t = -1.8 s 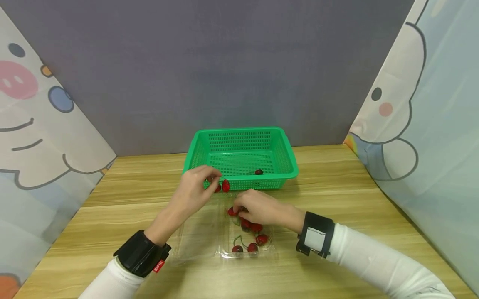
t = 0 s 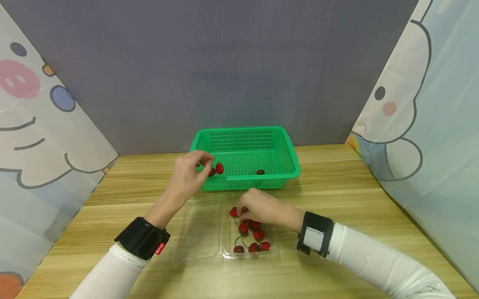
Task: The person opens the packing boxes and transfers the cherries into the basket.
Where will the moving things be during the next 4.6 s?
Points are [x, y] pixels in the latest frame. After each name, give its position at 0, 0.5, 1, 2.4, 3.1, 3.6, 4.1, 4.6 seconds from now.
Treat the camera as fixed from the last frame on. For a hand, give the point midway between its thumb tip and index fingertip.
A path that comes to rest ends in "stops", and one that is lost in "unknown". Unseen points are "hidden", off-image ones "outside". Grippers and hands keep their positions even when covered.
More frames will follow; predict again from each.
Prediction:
pair of red cherries: [249, 225] [248, 220] [247, 216] [249, 210] [251, 199] [257, 188] [260, 184] [264, 175]
left hand: [210, 162] [205, 160] [202, 159] [200, 163] [204, 168] [213, 172] [224, 179] [239, 194]
right hand: [239, 224] [236, 220] [235, 216] [236, 208] [240, 197] [246, 185] [250, 179] [256, 169]

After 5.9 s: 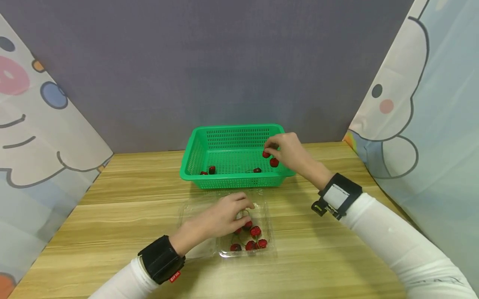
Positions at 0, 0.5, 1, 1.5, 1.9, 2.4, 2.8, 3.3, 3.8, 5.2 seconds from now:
pair of red cherries: [270, 159] [273, 159] [273, 160] [272, 164] [272, 164] [270, 171] stops
pair of red cherries: [243, 228] [243, 228] [242, 225] [242, 224] [242, 224] [242, 225] [241, 223] [240, 218] [237, 208] [228, 185]
left hand: [252, 218] [249, 218] [249, 219] [247, 219] [248, 219] [247, 219] [246, 217] [243, 211] [239, 201] [227, 178]
right hand: [265, 151] [267, 152] [268, 153] [269, 155] [270, 156] [270, 156] [268, 157] [263, 160] [259, 168] [239, 205]

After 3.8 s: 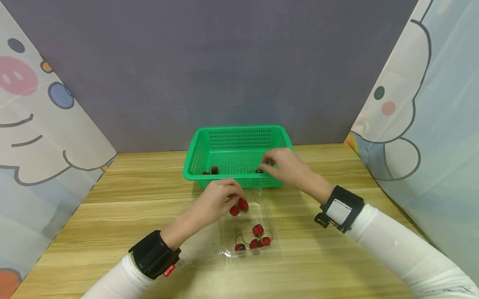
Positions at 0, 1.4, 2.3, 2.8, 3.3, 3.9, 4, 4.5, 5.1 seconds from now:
pair of red cherries: [239, 208] [230, 185] [226, 177] [222, 173] [215, 168] [211, 164] [211, 164] [210, 163] [206, 174]
left hand: [241, 201] [229, 178] [223, 169] [219, 164] [210, 159] [205, 156] [205, 156] [205, 155] [202, 159]
right hand: [261, 169] [240, 205] [233, 217] [233, 221] [234, 222] [232, 218] [232, 219] [232, 218] [233, 214]

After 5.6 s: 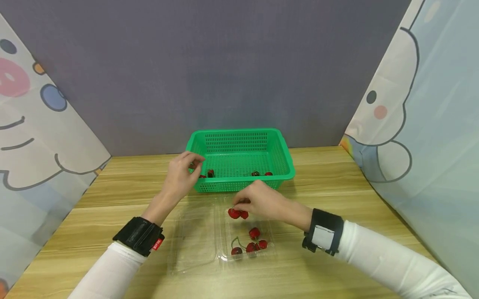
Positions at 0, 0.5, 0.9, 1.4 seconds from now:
pair of red cherries: [238, 213] [238, 204] [241, 196] [245, 184]
left hand: [199, 163] [202, 166] [208, 171] [219, 178]
right hand: [231, 213] [233, 203] [236, 193] [242, 179]

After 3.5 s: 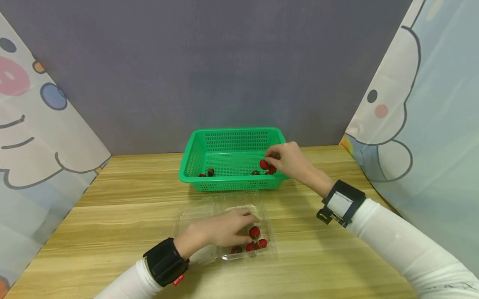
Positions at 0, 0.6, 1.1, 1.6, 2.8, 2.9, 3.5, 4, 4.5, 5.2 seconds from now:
pair of red cherries: [258, 238] [258, 238] [258, 238] [258, 238] [249, 220] [247, 218] [236, 204] [232, 194] [229, 186] [223, 176]
left hand: [256, 237] [256, 241] [256, 240] [256, 240] [248, 219] [246, 216] [234, 201] [230, 191] [225, 182] [219, 171]
right hand: [265, 160] [271, 161] [273, 162] [273, 162] [267, 169] [267, 170] [263, 178] [252, 203] [239, 235] [243, 254]

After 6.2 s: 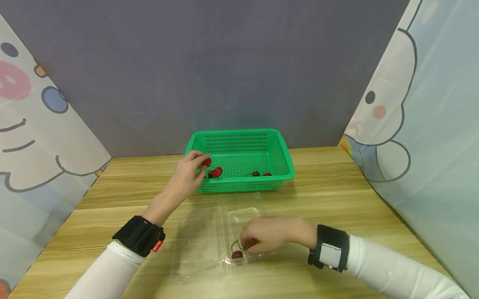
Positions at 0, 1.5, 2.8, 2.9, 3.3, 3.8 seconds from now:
pair of red cherries: [213, 168] [205, 177] stops
pair of red cherries: [243, 249] [244, 246] [252, 185] [256, 180] [263, 170] [267, 165]
left hand: [205, 161] [207, 172] [204, 177] [204, 178] [203, 179] [199, 178]
right hand: [248, 260] [248, 251] [255, 188] [259, 183] [267, 172] [269, 167]

